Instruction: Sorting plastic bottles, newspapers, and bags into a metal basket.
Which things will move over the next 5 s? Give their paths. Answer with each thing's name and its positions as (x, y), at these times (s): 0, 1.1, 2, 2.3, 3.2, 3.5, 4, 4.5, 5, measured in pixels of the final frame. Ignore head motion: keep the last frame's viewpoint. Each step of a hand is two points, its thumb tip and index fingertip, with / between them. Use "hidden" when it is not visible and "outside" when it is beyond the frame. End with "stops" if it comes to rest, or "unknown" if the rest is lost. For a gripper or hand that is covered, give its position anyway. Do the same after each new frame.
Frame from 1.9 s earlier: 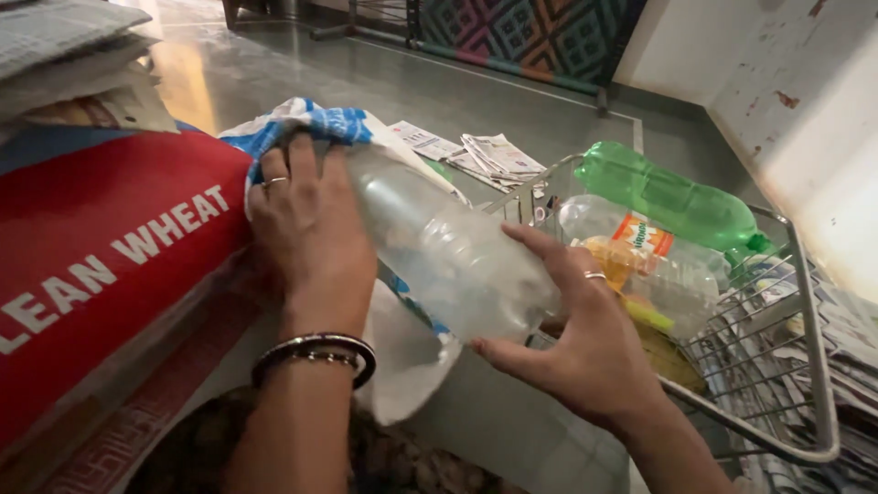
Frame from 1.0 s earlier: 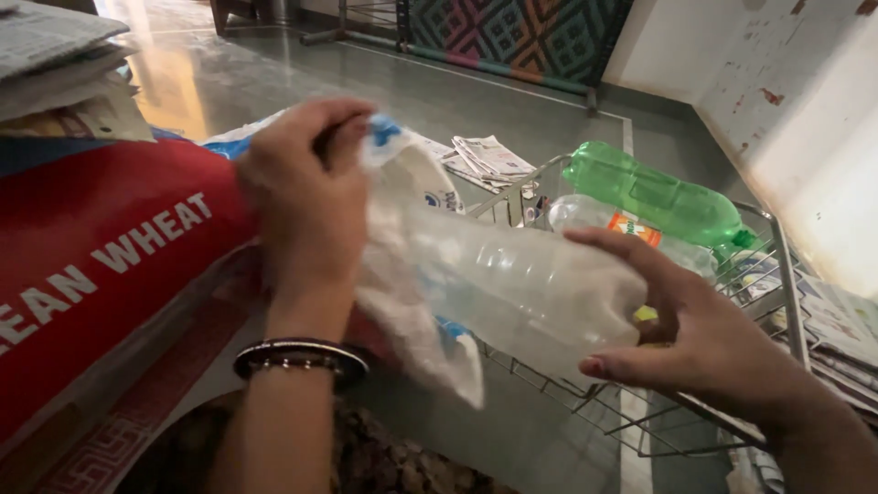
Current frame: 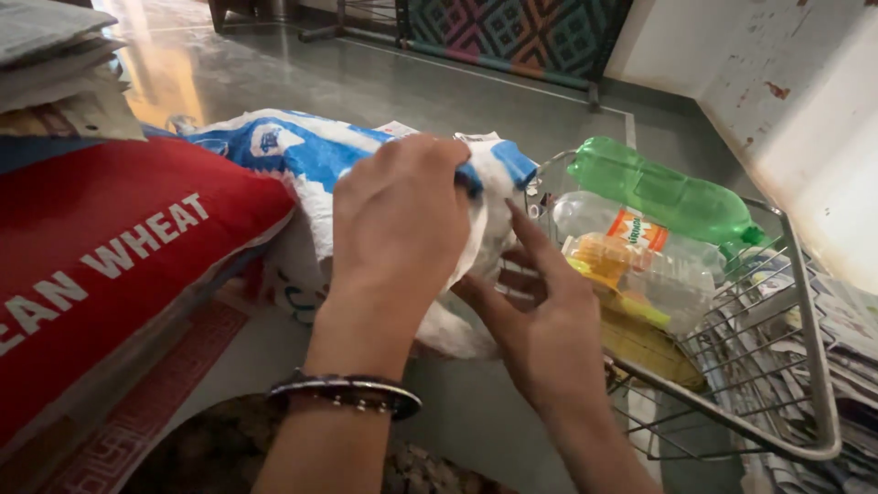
clear plastic bottle: (491, 247) hidden hidden hidden (370, 249) stops
white and blue plastic sack: (322, 199) (347, 184) (344, 176) (338, 193) stops
clear jar with yellow label: (638, 281) (638, 281) (638, 281) (638, 281) (618, 309) (608, 329) (662, 325) (675, 242) (739, 182)
metal wire basket: (679, 302) (679, 302) (669, 281) (656, 284) (654, 279) (630, 290) (681, 289) (697, 256) (665, 217)
left hand: (464, 188)/(459, 158) (450, 190)/(454, 163) (535, 235)/(536, 222) (532, 201)/(521, 197) (550, 300)/(551, 252) (519, 349)/(520, 313) (661, 420)/(652, 420) (711, 375)/(686, 325) (670, 260)/(662, 188)
right hand: (465, 278)/(514, 205) (430, 237)/(425, 221) (533, 283)/(526, 236) (559, 265)/(589, 203) (630, 326)/(614, 255) (679, 382)/(654, 287) (723, 357)/(702, 280) (707, 311)/(747, 234) (781, 217)/(757, 216)

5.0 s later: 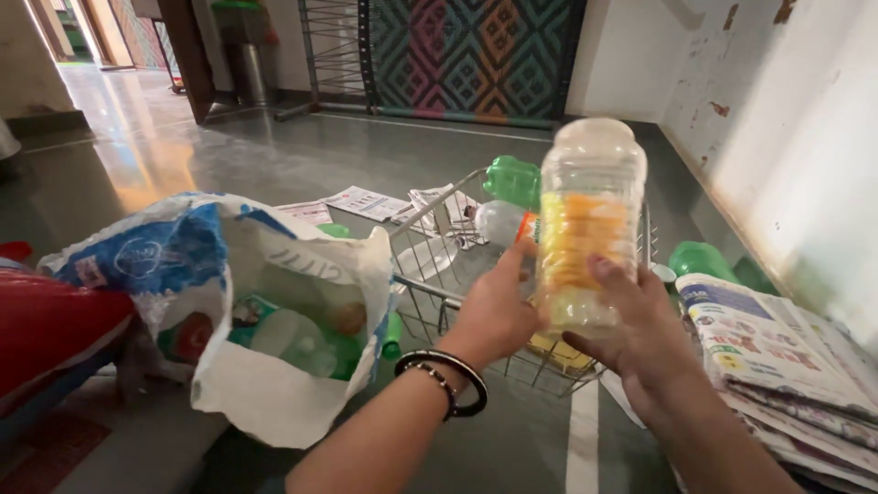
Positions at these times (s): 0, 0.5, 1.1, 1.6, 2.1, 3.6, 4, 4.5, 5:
white and blue plastic sack: (226, 302) (226, 302) (220, 280) (165, 310) (160, 334) (159, 338) (196, 373) (197, 333) (223, 331)
clear jar with yellow label: (590, 229) (445, 282) (361, 331) (341, 344) (349, 363) (447, 347) (395, 322) (338, 294) (370, 347)
metal wire basket: (514, 274) (492, 303) stops
left hand: (540, 313)/(524, 244) (401, 345)/(401, 299) (305, 302)/(318, 253) (226, 298)/(261, 240) (231, 259)/(232, 246) (381, 249)/(373, 262) (413, 312)/(406, 309) (257, 216)/(276, 194) (339, 308)/(337, 287)
right hand: (599, 264)/(606, 260) (453, 314)/(469, 307) (370, 341)/(361, 367) (364, 366)/(358, 379) (377, 394)/(383, 372) (381, 385)/(434, 299) (382, 395)/(406, 335) (305, 325)/(339, 257) (371, 363)/(400, 313)

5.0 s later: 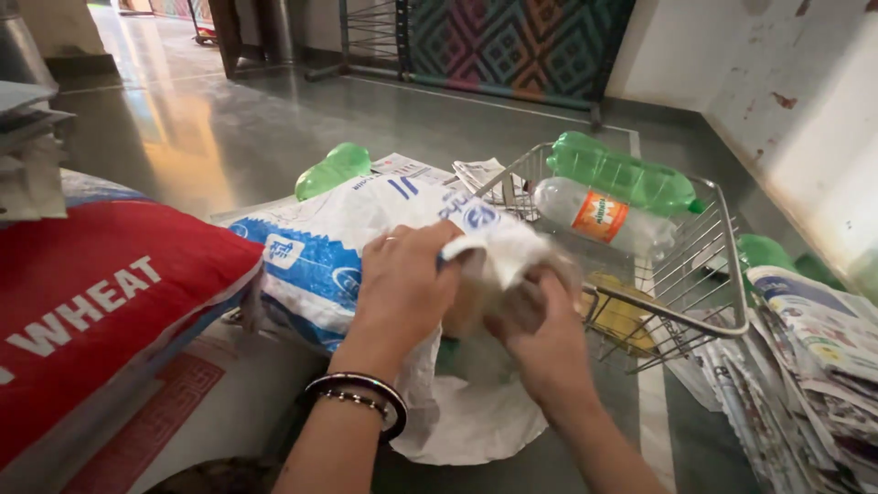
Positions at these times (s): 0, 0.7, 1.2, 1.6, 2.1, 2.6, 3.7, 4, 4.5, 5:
white and blue plastic sack: (377, 268) (408, 260) (424, 241) (411, 209) (759, 256) stops
clear jar with yellow label: (466, 302) hidden hidden hidden (413, 236) (413, 236) hidden hidden hidden hidden
metal wire basket: (610, 254) (610, 254) (610, 254) (636, 247) (644, 251) (676, 261) outside stops
newspaper bundle with colourful advert: (820, 318) (820, 318) (820, 318) (820, 318) (820, 318) (820, 318) (820, 318) outside outside outside
left hand: (464, 257)/(458, 235) (488, 311)/(495, 236) (436, 279)/(471, 223) (403, 230)/(409, 180) (502, 271)/(528, 218) (552, 281)/(566, 276) (797, 333)/(789, 299) outside outside/(852, 282) (868, 312)/(838, 303)
right hand: (477, 318)/(506, 269) (525, 325)/(556, 269) (522, 300)/(542, 241) (565, 308)/(580, 246) (569, 327)/(596, 251) (654, 323)/(649, 290) (844, 320)/(832, 294) outside outside outside

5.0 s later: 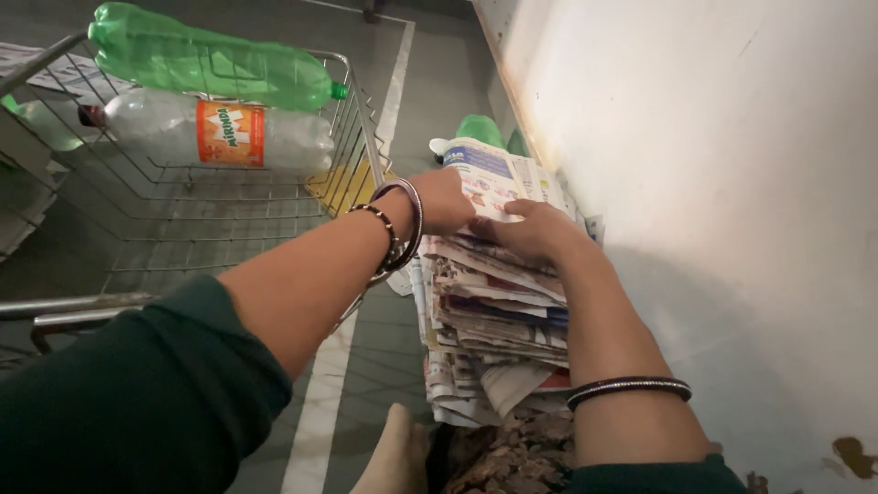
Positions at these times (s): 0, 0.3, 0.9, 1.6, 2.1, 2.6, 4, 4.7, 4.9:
newspaper bundle with colourful advert: (502, 185) (495, 178) (486, 195) (488, 217) (489, 225) (504, 196) (181, 147) (157, 220) (161, 247)
left hand: (467, 209)/(454, 204) (460, 198)/(443, 166) (464, 222)/(437, 209) (469, 262)/(449, 239) (464, 205)/(460, 218) (466, 213)/(470, 205) (160, 127)/(181, 148) (139, 205)/(138, 220) (188, 255)/(169, 239)
right hand: (473, 229)/(511, 209) (477, 215)/(516, 205) (486, 220)/(534, 229) (494, 246)/(538, 247) (495, 233)/(547, 251) (509, 218)/(560, 243) (252, 163)/(306, 111) (197, 243)/(243, 211) (216, 253)/(271, 204)

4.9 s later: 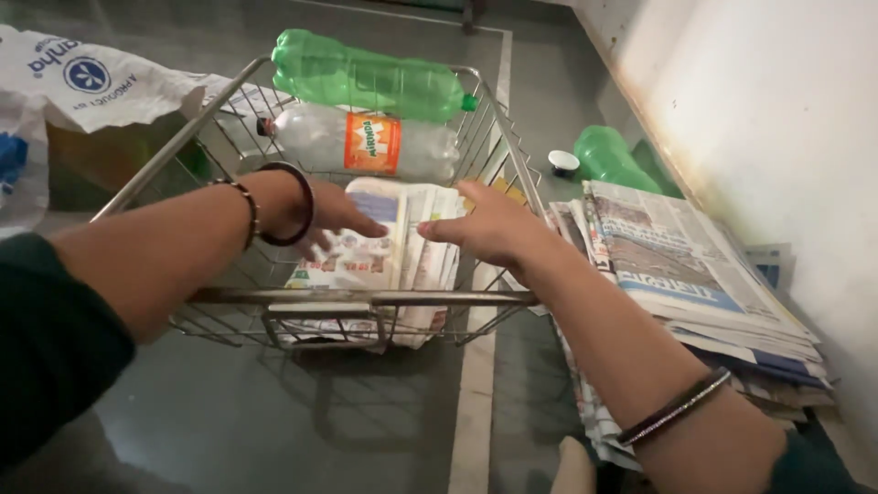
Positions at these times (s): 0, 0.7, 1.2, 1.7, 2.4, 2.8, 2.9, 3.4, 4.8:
newspaper bundle with blue masthead: (686, 268) (686, 268) (670, 232) (645, 241) (617, 276) (602, 286) (597, 287) (675, 159) (377, 208)
left hand: (384, 232)/(356, 217) (565, 176)/(563, 149) (586, 253)/(568, 247) (572, 236)/(546, 226) (599, 225)/(589, 240) (587, 249)/(578, 260) (582, 253)/(573, 267) (641, 147)/(615, 142) (370, 200)/(353, 200)
right hand: (423, 230)/(456, 189) (590, 190)/(613, 164) (628, 239)/(677, 228) (620, 250)/(676, 232) (633, 243)/(671, 254) (623, 251)/(652, 265) (620, 258)/(658, 271) (758, 179)/(738, 125) (490, 158)/(492, 158)

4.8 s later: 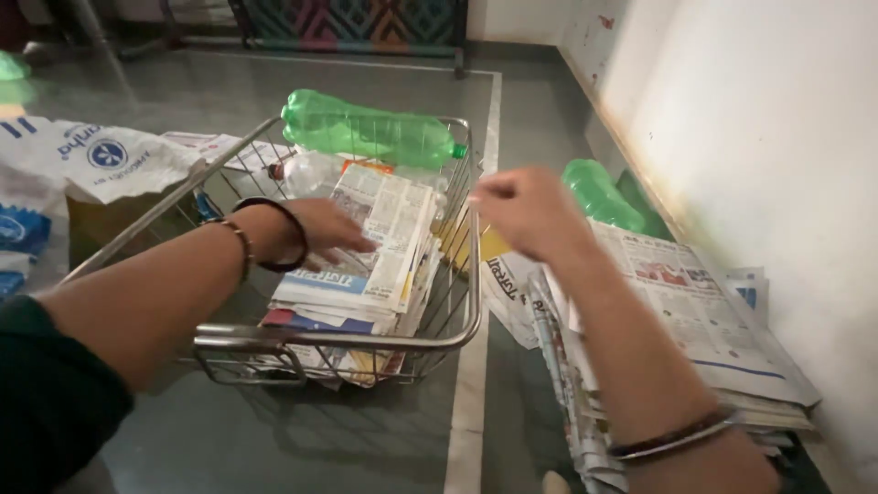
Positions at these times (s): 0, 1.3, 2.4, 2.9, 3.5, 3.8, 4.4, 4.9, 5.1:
newspaper bundle with red photo: (679, 309) (676, 285) (681, 231) (566, 180) (347, 250) (354, 237) stops
newspaper bundle with orange patch: hidden hidden hidden (670, 330) (670, 330) (670, 330) (670, 330) (663, 293) (672, 288)
left hand: (373, 246)/(360, 246) (616, 274)/(604, 283) (658, 236)/(643, 229) (522, 127)/(531, 136) (304, 257)/(292, 250) (329, 290)/(301, 271) (684, 269)/(626, 250) (648, 316)/(586, 285) (644, 306)/(598, 286)
right hand: (476, 203)/(480, 202) (683, 275)/(699, 281) (710, 235)/(763, 248) (643, 159)/(602, 179) (392, 289)/(405, 257) (384, 287)/(390, 255) (662, 288)/(656, 277) (647, 309)/(690, 278) (652, 309)/(682, 286)

